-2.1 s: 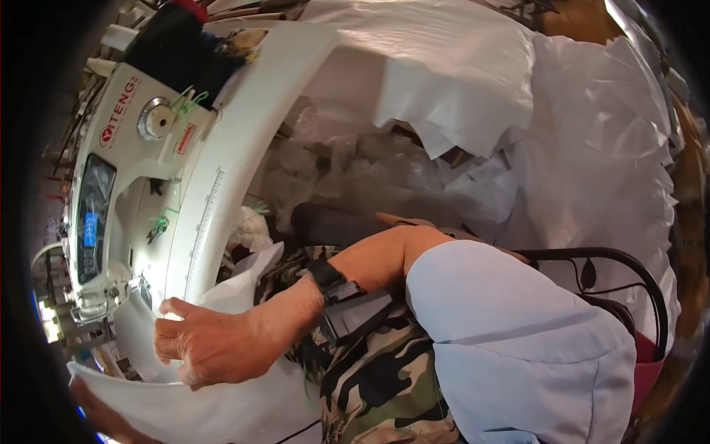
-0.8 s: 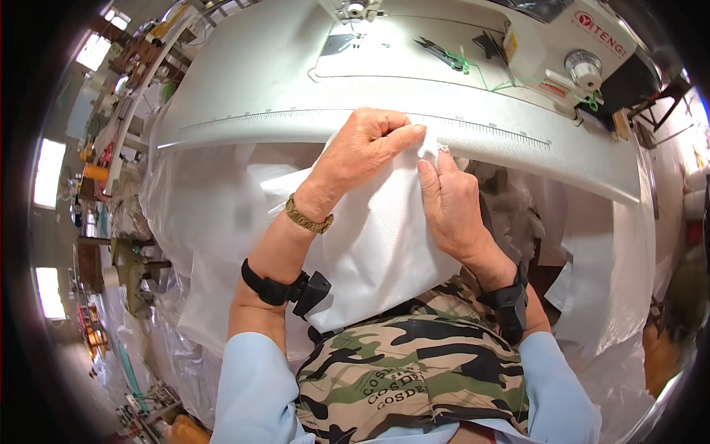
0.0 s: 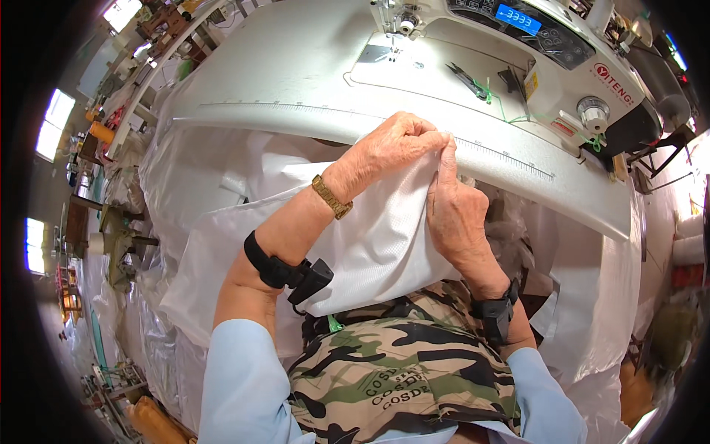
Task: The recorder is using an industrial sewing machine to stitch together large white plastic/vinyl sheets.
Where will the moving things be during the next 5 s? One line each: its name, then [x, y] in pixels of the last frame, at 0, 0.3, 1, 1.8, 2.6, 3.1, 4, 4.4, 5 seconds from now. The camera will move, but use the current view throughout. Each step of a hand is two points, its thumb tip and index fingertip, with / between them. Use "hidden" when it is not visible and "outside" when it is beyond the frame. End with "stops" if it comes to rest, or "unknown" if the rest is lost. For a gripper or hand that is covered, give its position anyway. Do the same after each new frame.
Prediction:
white woven plastic sheet: [344, 244] [336, 226] [331, 174] [343, 170] [299, 164] [320, 158] [345, 145] stops
left hand: [447, 136]/[437, 157] [436, 109]/[425, 112] [432, 49]/[422, 60] [392, 71]/[375, 77] [392, 111]/[395, 95] [375, 104]/[385, 75] [383, 88]/[386, 71] [383, 86]/[386, 72] [373, 97]/[384, 81]
right hand: [440, 185]/[456, 137] [439, 197]/[448, 160] [425, 82]/[428, 86] [411, 84]/[403, 83] [397, 91]/[396, 83] [395, 84]/[392, 76] [397, 76]/[401, 77] [406, 42]/[408, 39] [407, 44]/[411, 40]

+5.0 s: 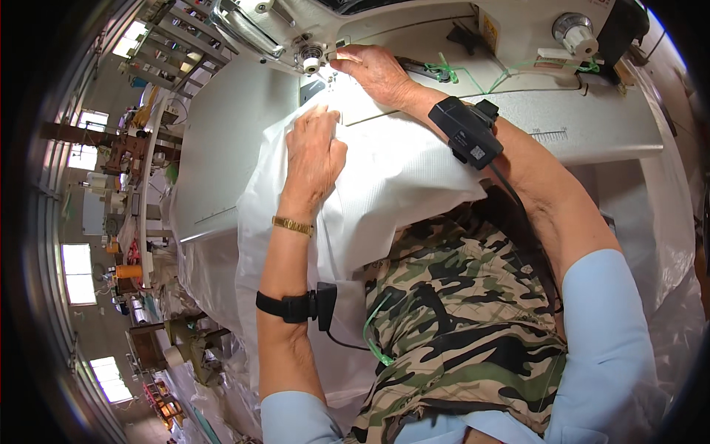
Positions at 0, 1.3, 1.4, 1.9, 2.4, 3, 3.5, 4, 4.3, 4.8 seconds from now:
white woven plastic sheet: [338, 200] [339, 192] [334, 188] [324, 174] [328, 171] [330, 177] [332, 174] [335, 179] [337, 178] [327, 179]
glossy white plastic sheet: [649, 216] [649, 216] [649, 216] [640, 211] [643, 209] [643, 193] [643, 194] [641, 192] [643, 192] [640, 206]
left hand: [334, 142]/[336, 118] [304, 124]/[305, 106] [305, 122]/[305, 104] [298, 113]/[294, 96] [299, 112]/[294, 96] [298, 112]/[300, 95] [301, 112]/[301, 94] [305, 113]/[303, 97] [304, 115]/[303, 99] [300, 111]/[300, 97]
right hand: [332, 66]/[335, 56] [446, 93]/[436, 69] [560, 153]/[558, 135] [637, 289]/[634, 284] [649, 287]/[646, 279] [695, 245]/[693, 238] [700, 239]/[697, 233] [682, 257]/[678, 251] [672, 263]/[668, 258] [635, 279]/[628, 272]

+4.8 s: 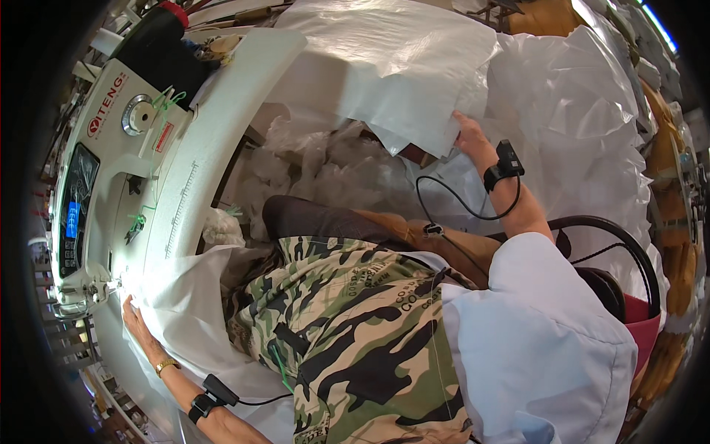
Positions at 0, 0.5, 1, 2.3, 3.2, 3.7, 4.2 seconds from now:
glossy white plastic sheet: [394, 67] [395, 74] [395, 69] [390, 47] [383, 49] [388, 64] [385, 61]
right hand: [455, 108]/[446, 112] [460, 128]/[460, 124] [443, 116]/[445, 117] [420, 68]/[425, 77] [359, 57]/[361, 60] [459, 88]/[475, 91] [474, 78]/[476, 82]

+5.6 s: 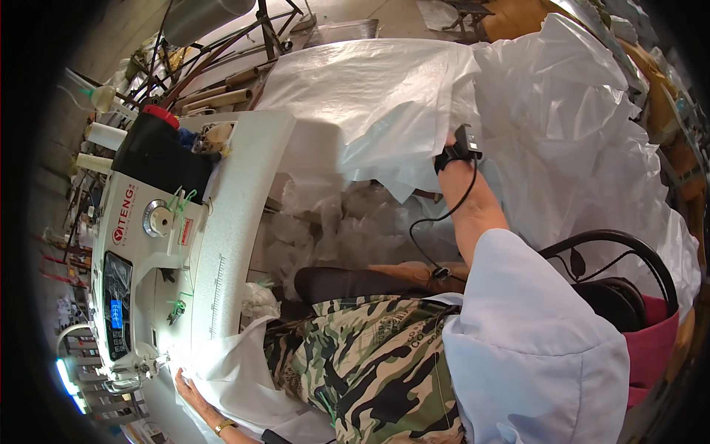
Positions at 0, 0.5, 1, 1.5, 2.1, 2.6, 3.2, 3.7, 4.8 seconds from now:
white woven plastic sheet: [238, 383] [239, 382] [238, 382] [238, 383] [239, 387] [433, 343] stops
glossy white plastic sheet: [372, 105] [366, 106] [368, 102] [369, 104] [364, 111] [381, 108] [386, 99] [405, 115] [418, 89]
left hand: [189, 377]/[180, 369] [188, 377]/[180, 369] [190, 376]/[179, 367] [189, 378]/[180, 370] [187, 379]/[178, 370] [260, 266]/[248, 228] [425, 161]/[426, 119] [428, 145]/[427, 140] [368, 90]/[367, 91]
right hand: [434, 98]/[419, 106] [428, 100]/[424, 108] [435, 106]/[443, 111] [447, 125]/[456, 133] [445, 145]/[451, 149] [446, 125]/[443, 132] [439, 113]/[434, 125] [444, 117]/[431, 137] [452, 145]/[459, 144]

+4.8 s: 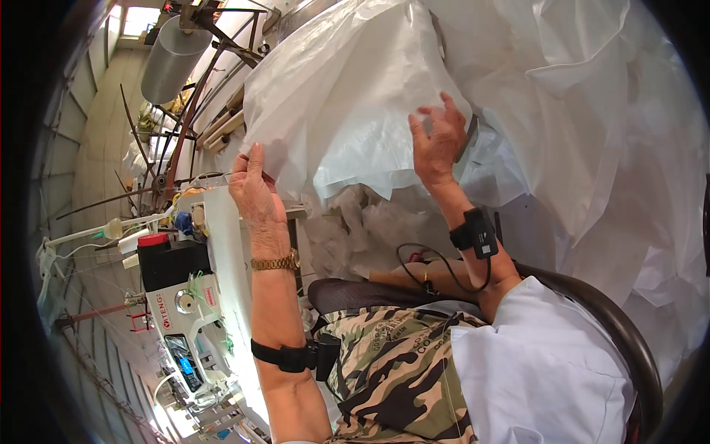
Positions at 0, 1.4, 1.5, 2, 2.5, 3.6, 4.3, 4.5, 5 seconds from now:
glossy white plastic sheet: [316, 94] [324, 72] [321, 68] [325, 59] [312, 73] [312, 70] [303, 88] [309, 92] [289, 106]
glossy white plastic sheet: [383, 111] [383, 111] [383, 111] [383, 111] [378, 110] [368, 100] [354, 118] [362, 115] [368, 115]
left hand: [254, 145]/[259, 141] [367, 139]/[334, 98] [370, 139]/[334, 83] [350, 136]/[338, 97] [336, 115]/[310, 103] [322, 118]/[302, 98] [334, 134]/[296, 115] [299, 141]/[303, 108] [254, 125]/[260, 80]
right hand: [410, 122]/[419, 116] [348, 74]/[342, 86] [344, 76]/[339, 86] [333, 77]/[326, 88] [376, 75]/[398, 69] [352, 87]/[363, 97] [302, 179]/[303, 160] [323, 185]/[322, 175] [390, 152]/[396, 154]

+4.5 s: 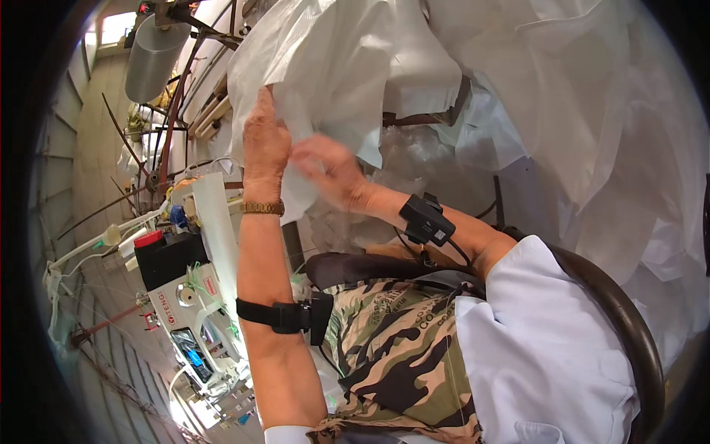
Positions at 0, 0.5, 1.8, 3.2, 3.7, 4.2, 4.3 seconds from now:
glossy white plastic sheet: [277, 67] [259, 84] [251, 91] [254, 72] [258, 74] [266, 64] [284, 62]
glossy white plastic sheet: [338, 83] [348, 83] [342, 89] [323, 57] [330, 73] [362, 95] [375, 120]
left hand: [273, 118]/[273, 84] [225, 109]/[224, 64] [217, 113]/[211, 69] [222, 121]/[223, 80] [224, 122]/[226, 79] [250, 128]/[252, 87] [291, 137]/[302, 98]
right hand: [303, 160]/[301, 150] [374, 118]/[381, 120] [376, 63]/[369, 64] [249, 90]/[271, 51] [275, 94]/[297, 62] [391, 25]/[393, 19] [399, 26]/[428, 8]

